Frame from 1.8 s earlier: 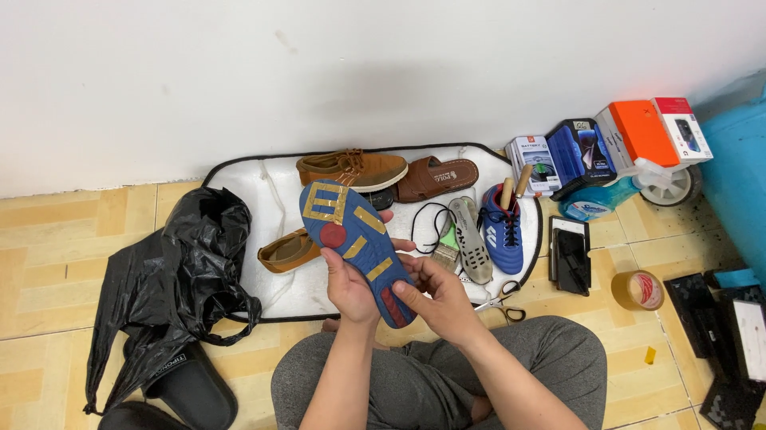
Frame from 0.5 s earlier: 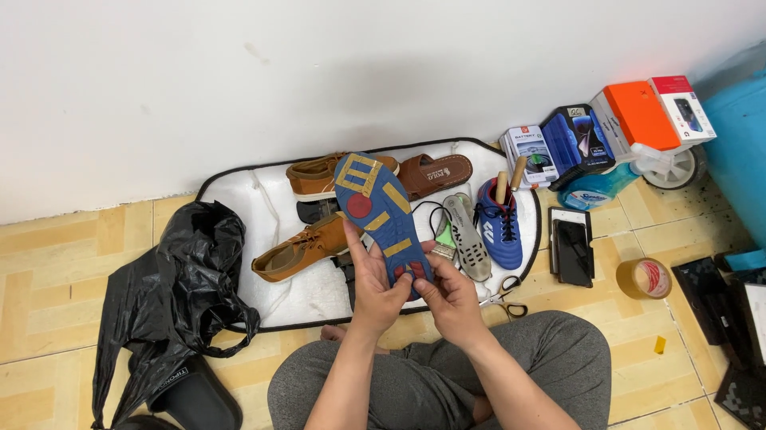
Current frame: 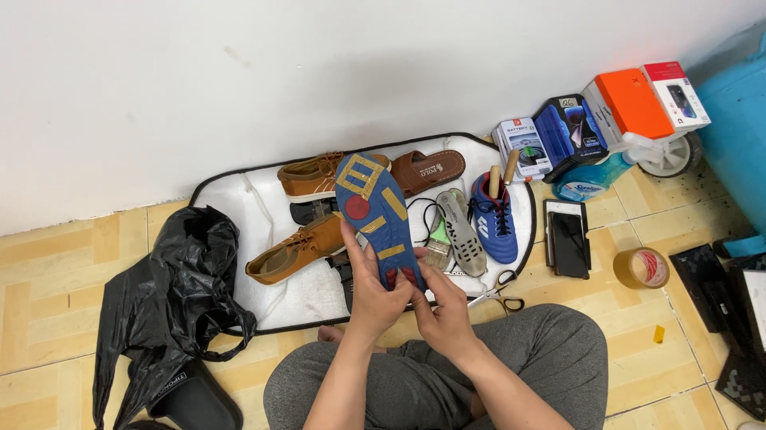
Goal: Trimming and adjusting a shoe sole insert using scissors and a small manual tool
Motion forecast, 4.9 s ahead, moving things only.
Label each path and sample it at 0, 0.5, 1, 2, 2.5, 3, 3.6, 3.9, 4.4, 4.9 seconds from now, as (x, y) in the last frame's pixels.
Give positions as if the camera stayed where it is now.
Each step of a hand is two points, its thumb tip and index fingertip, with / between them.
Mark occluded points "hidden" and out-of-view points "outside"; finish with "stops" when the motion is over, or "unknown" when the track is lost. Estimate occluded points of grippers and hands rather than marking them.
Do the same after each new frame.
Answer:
blue shoe insole with red pads: (381, 220) (394, 226) (403, 229) (408, 232) (399, 240) (398, 242) (371, 251) (372, 246) (406, 259) (391, 282)
left hand: (404, 279)/(344, 218) (414, 281)/(357, 226) (422, 273)/(367, 224) (425, 260)/(376, 227) (421, 269)/(392, 241) (417, 275)/(387, 237) (388, 274)/(366, 247) (394, 276)/(373, 241) (414, 291)/(404, 241) (388, 313)/(407, 252)
right hand: (409, 293)/(403, 265) (417, 288)/(415, 265) (424, 286)/(420, 262) (426, 286)/(421, 273) (440, 276)/(436, 260) (441, 277)/(436, 267) (443, 277)/(437, 269) (432, 279)/(428, 266) (433, 260)/(421, 249) (432, 265)/(423, 243)

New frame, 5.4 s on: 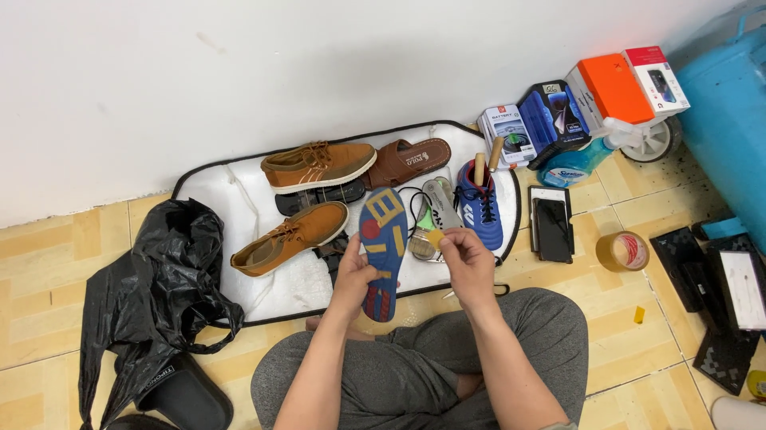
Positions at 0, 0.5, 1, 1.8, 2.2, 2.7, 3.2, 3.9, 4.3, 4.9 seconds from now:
blue shoe insole with red pads: (382, 251) (376, 242) (378, 239) (371, 242) (377, 270) (378, 259) (398, 268) stops
metal scissors: (496, 287) (496, 287) (496, 287) (496, 287) (496, 287) (496, 287) (496, 287) (475, 273) (466, 281) (515, 266)
small piece of brown tape: (434, 240) (441, 212) (425, 212) (452, 215) (559, 215) (609, 259) (457, 263) (420, 255) (392, 240) (376, 239)
left hand: (377, 274)/(375, 228) (379, 269)/(366, 224) (385, 257)/(374, 226) (377, 250)/(366, 226) (380, 273)/(370, 255) (384, 273)/(365, 257) (437, 259)/(446, 253) (413, 254)/(415, 256) (387, 253)/(385, 244) (373, 254)/(371, 243)
right hand: (442, 241)/(438, 246) (403, 262)/(442, 218) (407, 250)/(431, 217) (430, 250)/(450, 223) (526, 236)/(555, 219) (627, 288)/(616, 261) (487, 273)/(465, 263) (490, 267)/(489, 257) (487, 265)/(487, 257) (539, 269)/(527, 249)

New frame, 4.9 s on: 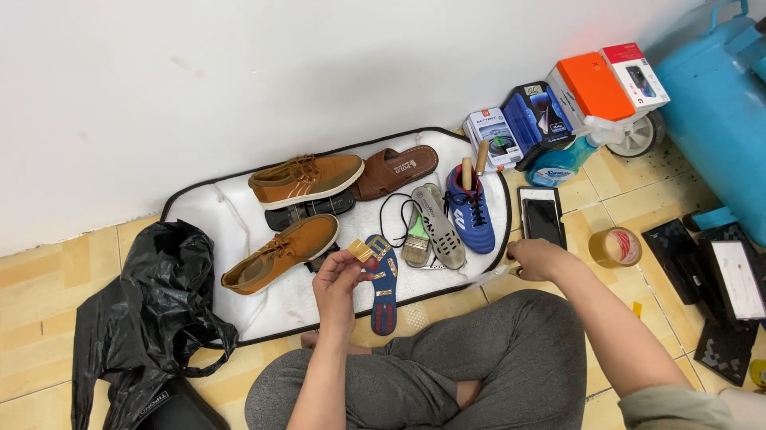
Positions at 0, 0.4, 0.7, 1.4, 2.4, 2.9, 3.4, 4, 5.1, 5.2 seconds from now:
metal scissors: (502, 270) (440, 299) (414, 299) (415, 302) (413, 304) (411, 303) (411, 302) (411, 303) (427, 284) (427, 285)
small piece of brown tape: (360, 251) (367, 255) (373, 257) (382, 262) (379, 263) (379, 262) (379, 263) (379, 262) (387, 261) (388, 266)
left hand: (358, 266)/(356, 255) (367, 263)/(360, 261) (374, 265)/(368, 264) (378, 271)/(363, 250) (375, 270)/(352, 253) (375, 270)/(351, 254) (374, 270)/(351, 254) (376, 270)/(353, 254) (398, 275)/(372, 237) (397, 275)/(374, 237)
right hand: (525, 272)/(513, 252) (432, 318)/(434, 302) (407, 314)/(410, 309) (412, 321)/(414, 321) (411, 325)/(421, 329) (412, 324)/(423, 330) (413, 324)/(422, 329) (412, 325)/(421, 330) (440, 301)/(452, 278) (442, 301)/(453, 279)

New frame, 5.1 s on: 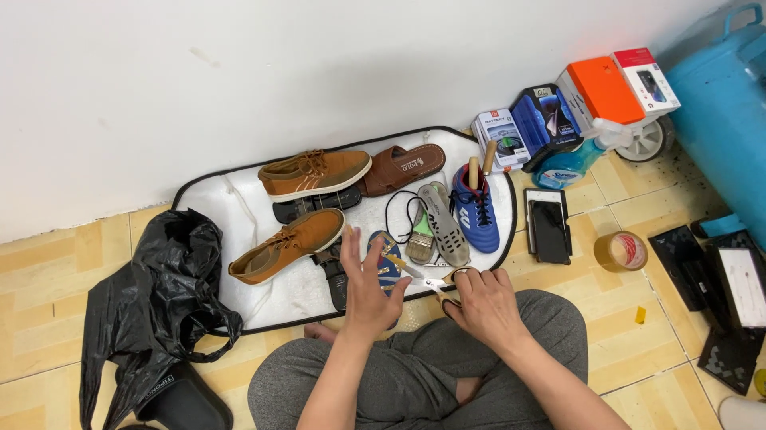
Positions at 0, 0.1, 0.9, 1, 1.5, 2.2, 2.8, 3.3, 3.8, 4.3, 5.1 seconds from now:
blue shoe insole with red pads: (385, 269) (385, 269) (385, 269) (385, 269) (385, 269) (385, 269) (385, 269) (385, 269) (385, 269) (384, 274) (372, 258)
metal scissors: (434, 284) (435, 286) (439, 288) (439, 289) (441, 286) (442, 282) (448, 281) (461, 273) stops
small piece of brown tape: (396, 260) (397, 265) (397, 277) (397, 276) (398, 273) (398, 267) (355, 245) (358, 245) (359, 247) (331, 243) (330, 242)
left hand: (407, 275)/(382, 236) (405, 274)/(384, 236) (386, 278)/(376, 236) (385, 277)/(378, 233) (386, 276)/(373, 234) (388, 274)/(375, 233) (372, 275)/(327, 237) (375, 280)/(332, 237) (377, 279)/(336, 239) (359, 265)/(308, 244) (354, 254)/(302, 257)
right hand: (447, 302)/(460, 279) (449, 302)/(461, 280) (459, 298)/(464, 275) (458, 297)/(464, 275) (461, 296)/(465, 273) (455, 296)/(465, 275) (475, 290)/(466, 267) (396, 276)/(395, 260) (398, 266)/(399, 268) (384, 293)/(411, 271) (388, 293)/(427, 255)

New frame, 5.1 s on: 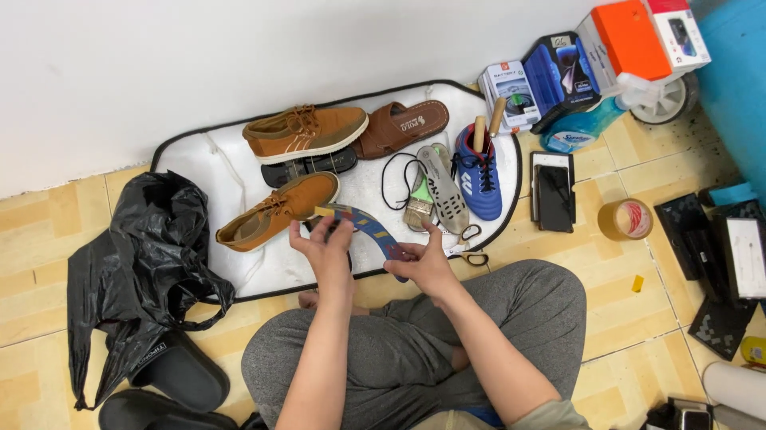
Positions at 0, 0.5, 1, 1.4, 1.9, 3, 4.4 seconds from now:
blue shoe insole with red pads: (369, 229) (387, 231) (353, 211) (301, 222) (294, 229) stops
small piece of brown tape: (324, 211) (302, 238) (384, 181) (335, 197) (336, 206) stops
narrow strip of brown tape: hidden hidden hidden (390, 262) (382, 269) (374, 264) (371, 267)
left hand: (350, 224)/(294, 227) (332, 232)/(290, 246) (356, 212)/(372, 185) (326, 227)/(327, 202) (326, 242)/(284, 189) (333, 245)/(282, 192) (331, 248)/(292, 198)
right hand: (386, 266)/(426, 226) (422, 239)/(442, 221) (416, 255)/(435, 218) (404, 266)/(399, 273) (398, 266)/(388, 270) (389, 266)/(386, 274) (386, 268)/(384, 279)

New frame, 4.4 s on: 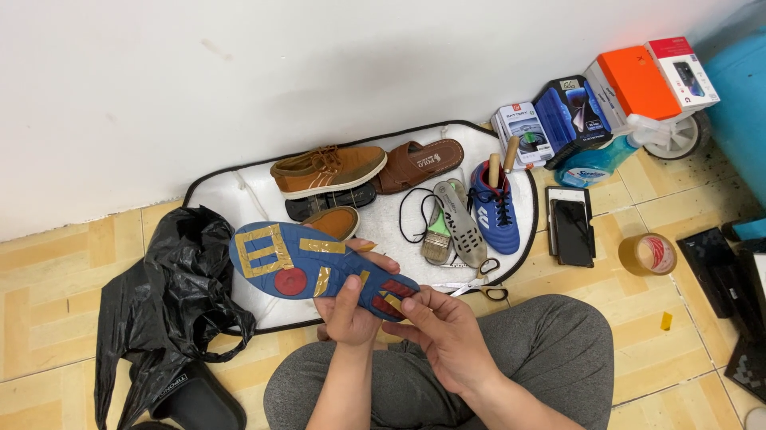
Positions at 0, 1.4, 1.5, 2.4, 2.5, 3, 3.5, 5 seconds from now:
blue shoe insole with red pads: (323, 268) (322, 269) (323, 269) (319, 272) (318, 270) (309, 273) (336, 265) (348, 256)
small piece of brown tape: (364, 246) (365, 248) (366, 248) (366, 250) (363, 248) (350, 248) (363, 242) (381, 240)
left hand: (356, 282)/(318, 234) (357, 285)/(323, 240) (359, 284)/(312, 234) (359, 285)/(340, 245) (358, 286)/(339, 246) (346, 284)/(331, 248) (350, 273)/(352, 246) (368, 264)/(369, 240)
right hand: (409, 302)/(407, 313) (406, 302)/(408, 310) (405, 301)/(407, 309) (396, 297)/(406, 305) (394, 296)/(406, 307) (392, 297)/(413, 308) (410, 317)/(405, 269) (414, 321)/(416, 280)

